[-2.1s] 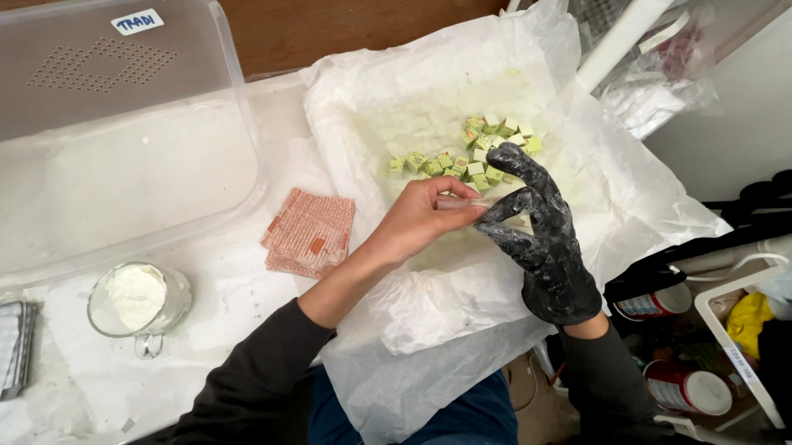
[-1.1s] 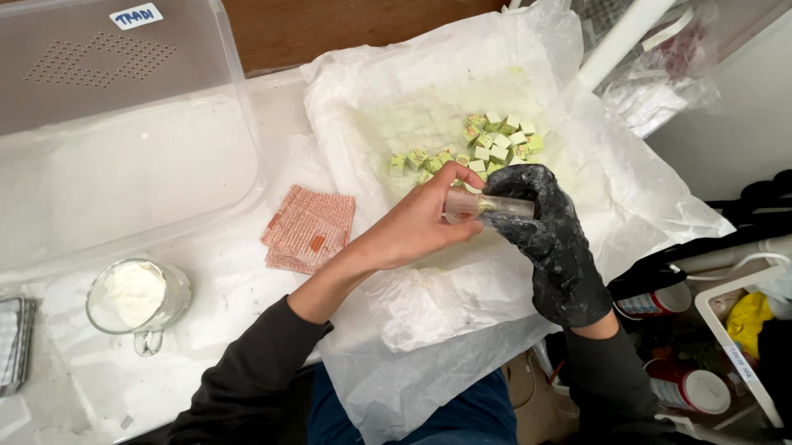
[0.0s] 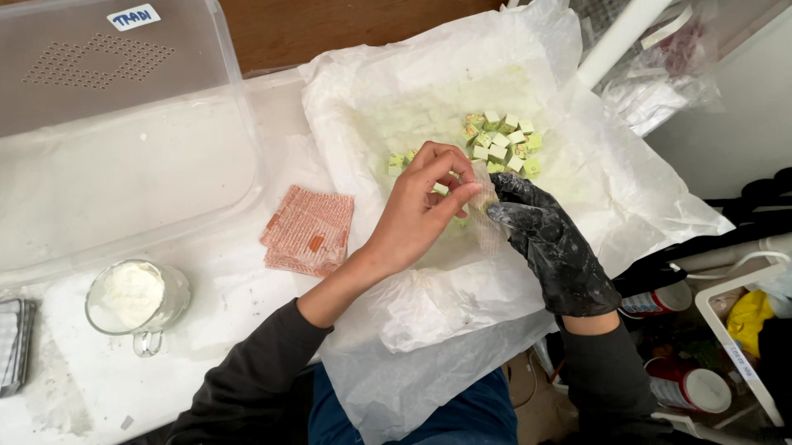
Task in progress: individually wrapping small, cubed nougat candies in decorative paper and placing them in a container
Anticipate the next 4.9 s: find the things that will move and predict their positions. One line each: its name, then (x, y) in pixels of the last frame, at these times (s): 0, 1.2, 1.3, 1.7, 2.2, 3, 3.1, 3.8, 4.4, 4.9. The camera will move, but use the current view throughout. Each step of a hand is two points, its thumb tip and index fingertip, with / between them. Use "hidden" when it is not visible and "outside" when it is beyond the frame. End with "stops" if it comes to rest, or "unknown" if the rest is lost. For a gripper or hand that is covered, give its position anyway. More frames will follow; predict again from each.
translucent printed candy wrapper: (485, 204) (491, 181) (491, 181) (489, 181) (492, 171) (488, 188) (484, 190) (487, 186) (480, 222) (480, 219)
green nougat cube: hidden (484, 187) (483, 186) (488, 184) (492, 181) (494, 193) (491, 193) (493, 189) (495, 213) (491, 206)
left hand: (480, 186)/(472, 186) (473, 202)/(463, 208) (474, 199)/(463, 204) (468, 198)/(451, 208) (480, 206)/(462, 216) (482, 173)/(460, 170) (478, 169)/(466, 188) (467, 168)/(453, 176) (467, 215)/(459, 210) (480, 227)/(482, 203)
right hand: (511, 211)/(500, 188) (499, 203)/(490, 179) (499, 203)/(490, 179) (502, 201)/(493, 177) (504, 201)/(498, 177) (504, 189)/(494, 165) (505, 192)/(497, 168) (505, 196)/(496, 178) (501, 198)/(494, 181) (493, 195)/(493, 181)

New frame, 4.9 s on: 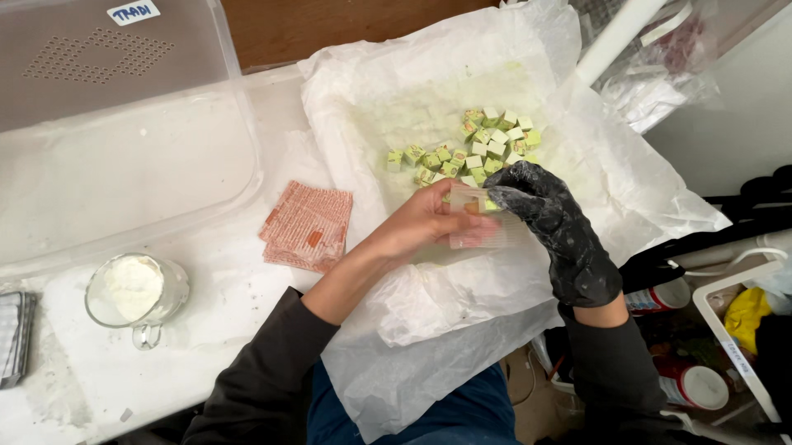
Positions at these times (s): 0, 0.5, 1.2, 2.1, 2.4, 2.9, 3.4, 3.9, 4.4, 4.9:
translucent printed candy wrapper: (479, 215) (478, 219) (486, 218) (478, 206) (483, 209) (483, 203) (482, 198) (483, 199) (486, 196) (490, 194)
green nougat cube: (490, 203) (481, 208) hidden (483, 205) (482, 202) (481, 197) (476, 191) (480, 196) (483, 195) (490, 194)
left hand: (479, 223)/(481, 200) (476, 226)/(485, 215) (482, 204)/(491, 218) (483, 200)/(474, 202) (486, 206)/(481, 210) (481, 210)/(479, 205) (479, 205)/(475, 195) (480, 210)/(477, 199) (480, 215)/(484, 201) (472, 207)/(484, 195)
right hand: (492, 192)/(493, 177) (485, 201)/(490, 186) (491, 217)/(496, 188) (491, 221)/(497, 174) (486, 206)/(494, 188) (507, 213)/(506, 196) (528, 194)/(530, 172) (485, 210)/(491, 185) (484, 212)/(493, 177) (485, 207)/(498, 171)

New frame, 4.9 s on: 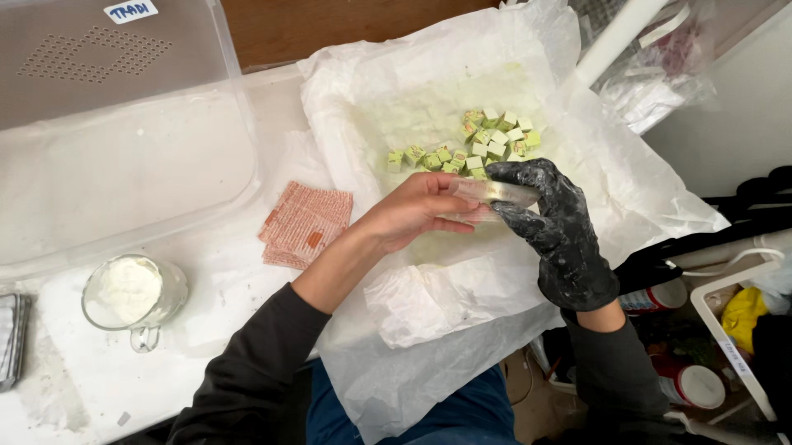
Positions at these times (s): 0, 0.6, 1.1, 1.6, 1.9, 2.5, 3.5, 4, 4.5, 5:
translucent printed candy wrapper: (493, 194) (491, 195) (496, 191) (496, 185) (494, 188) (499, 194) (493, 197) (486, 179) (494, 180) (494, 185)
green nougat cube: (493, 194) (494, 197) (498, 192) (499, 186) (496, 189) hidden (491, 194) (482, 177) (488, 178) (489, 181)
left hand: (474, 207)/(486, 195) (471, 191)/(467, 192) (488, 214)/(493, 199) (491, 201)/(496, 191) (490, 203)/(495, 193) (485, 206)/(494, 195) (495, 214)/(480, 181) (480, 183)/(471, 169) (488, 188)/(478, 170) (489, 191)/(477, 175)
right hand: (487, 206)/(501, 171) (485, 206)/(515, 171) (489, 218)/(507, 179) (488, 195)/(511, 174) (487, 198)/(507, 175) (502, 211)/(506, 173) (493, 208)/(501, 172) (513, 207)/(530, 166) (514, 203)/(538, 165) (513, 201)/(529, 174)

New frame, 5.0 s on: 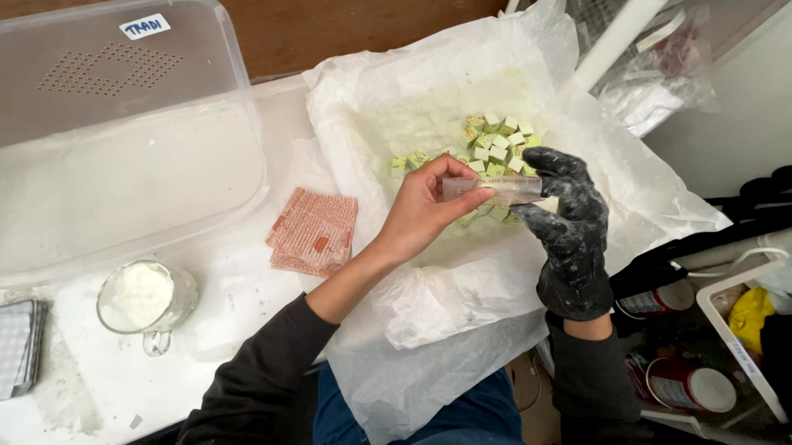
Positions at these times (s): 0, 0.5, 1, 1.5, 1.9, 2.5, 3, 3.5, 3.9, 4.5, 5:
left hand: (487, 195)/(476, 179) (486, 192)/(475, 179) (486, 200)/(473, 184) (489, 198)/(477, 185) (486, 196)/(472, 186) (493, 200)/(473, 189) (492, 201)/(476, 193) (497, 203)/(488, 196) (493, 202)/(483, 195) (497, 222)/(487, 176) (482, 210)/(491, 201)
right hand: (512, 204)/(526, 178) (535, 195)/(538, 177) (517, 202)/(522, 182) (520, 193)/(528, 191) (514, 192)/(522, 190) (525, 189)/(528, 178) (547, 187)/(551, 159) (519, 205)/(530, 164) (501, 207)/(512, 168) (525, 196)/(532, 172) (519, 201)/(519, 181)

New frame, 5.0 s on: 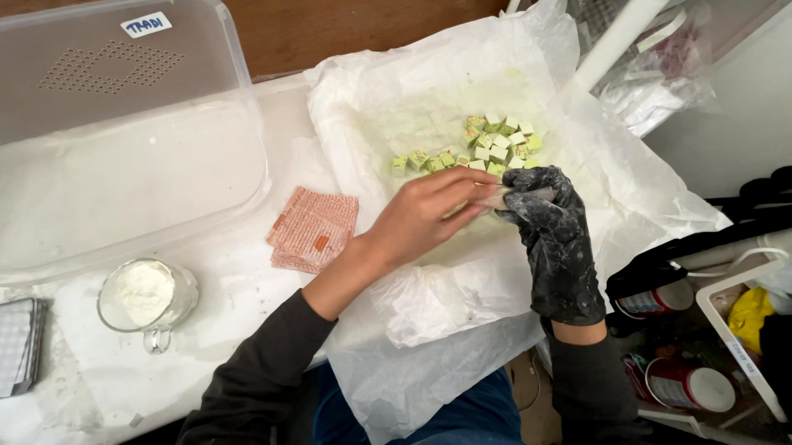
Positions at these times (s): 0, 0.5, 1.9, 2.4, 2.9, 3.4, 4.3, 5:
left hand: (484, 208)/(492, 200) (496, 202)/(478, 197) (480, 198)/(477, 184) (489, 204)/(485, 188) (489, 205)/(485, 193) (484, 200)/(481, 190) (491, 209)/(488, 203) (487, 204)/(485, 197)
right hand: (520, 199)/(520, 180) (517, 197)/(522, 180) (494, 217)/(511, 179) (505, 207)/(514, 180) (508, 209)/(522, 179) (496, 210)/(513, 178) (540, 235)/(528, 205) (542, 218)/(531, 196)

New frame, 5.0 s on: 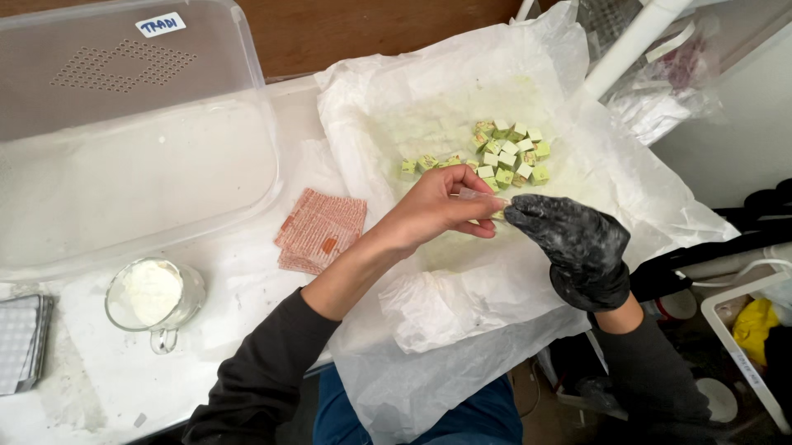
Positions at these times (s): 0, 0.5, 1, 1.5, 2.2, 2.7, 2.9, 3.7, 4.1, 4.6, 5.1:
translucent printed candy wrapper: (499, 208) (499, 197) (501, 193) (505, 188) (501, 198) (495, 214) (498, 216) (499, 192) (497, 194) (497, 207) (492, 198)
green nougat cube: (499, 211) (501, 201) (505, 195) (507, 188) (503, 200) (499, 218) (500, 219) (494, 192) (496, 195) (500, 209) (495, 201)
left hand: (496, 209)/(493, 201) (497, 198)/(492, 189) (500, 195)/(492, 181) (500, 186)/(492, 176) (500, 199)/(494, 188) (501, 217)/(488, 212) (501, 218)/(491, 213) (486, 187)/(488, 189) (490, 190)/(489, 192) (497, 205)/(495, 197) (493, 200)/(491, 187)
right hand: (548, 223)/(537, 201) (541, 210)/(531, 190) (544, 201)/(533, 184) (532, 183)/(525, 177) (536, 204)/(535, 192) (559, 218)/(536, 216) (567, 223)/(535, 200) (525, 205)/(544, 157) (537, 208)/(533, 189) (506, 222)/(509, 224) (527, 209)/(517, 215)

